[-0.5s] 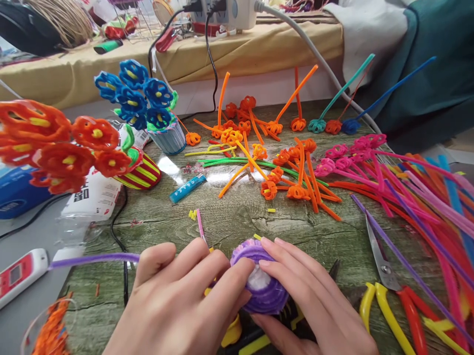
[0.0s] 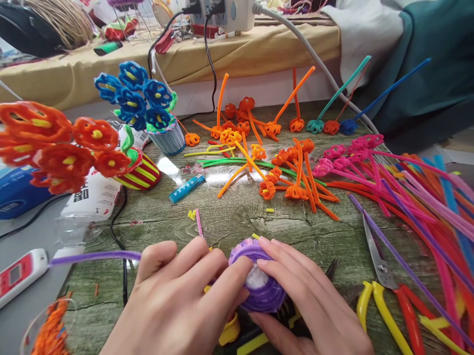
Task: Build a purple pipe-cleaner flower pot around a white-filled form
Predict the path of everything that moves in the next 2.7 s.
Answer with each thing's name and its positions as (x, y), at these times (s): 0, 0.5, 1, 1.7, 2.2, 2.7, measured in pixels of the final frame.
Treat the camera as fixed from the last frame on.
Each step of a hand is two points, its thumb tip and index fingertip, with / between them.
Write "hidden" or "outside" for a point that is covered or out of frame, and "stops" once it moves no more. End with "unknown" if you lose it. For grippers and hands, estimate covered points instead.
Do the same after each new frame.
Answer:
purple pipe-cleaner flower pot: (256, 277) (257, 276) (257, 275) (256, 273) (252, 274) (261, 302)
purple pipe cleaner: (102, 255) (102, 256) (103, 255) (98, 255) (92, 241) (43, 262)
left hand: (238, 280)/(246, 274) (236, 279)/(243, 276) (238, 276)/(241, 273) (233, 278)/(234, 269) (227, 271)/(235, 284) (231, 290)/(230, 316)
right hand: (260, 297)/(258, 266) (263, 297)/(261, 263) (270, 300)/(267, 260) (265, 301)/(263, 258) (246, 295)/(242, 251) (249, 311)/(250, 267)

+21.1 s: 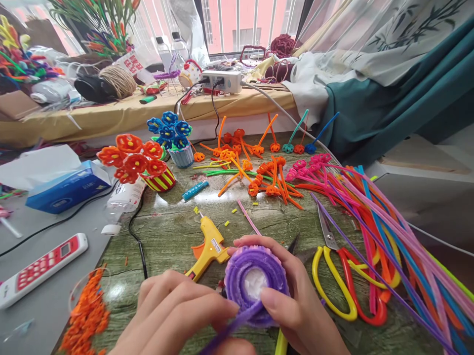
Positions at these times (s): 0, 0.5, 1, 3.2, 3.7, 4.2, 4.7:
purple pipe-cleaner flower pot: (256, 284) (255, 292) (245, 270) (253, 282) (252, 285) (250, 291) (247, 286)
purple pipe cleaner: hidden (180, 325) (189, 316) (207, 329) (203, 343) (214, 337) (188, 319)
right hand: (256, 300)/(239, 247) (291, 324)/(253, 250) (271, 255)/(244, 238) (255, 286)/(244, 242) (252, 289)/(236, 248) (249, 290)/(231, 253) (276, 291)/(250, 227)

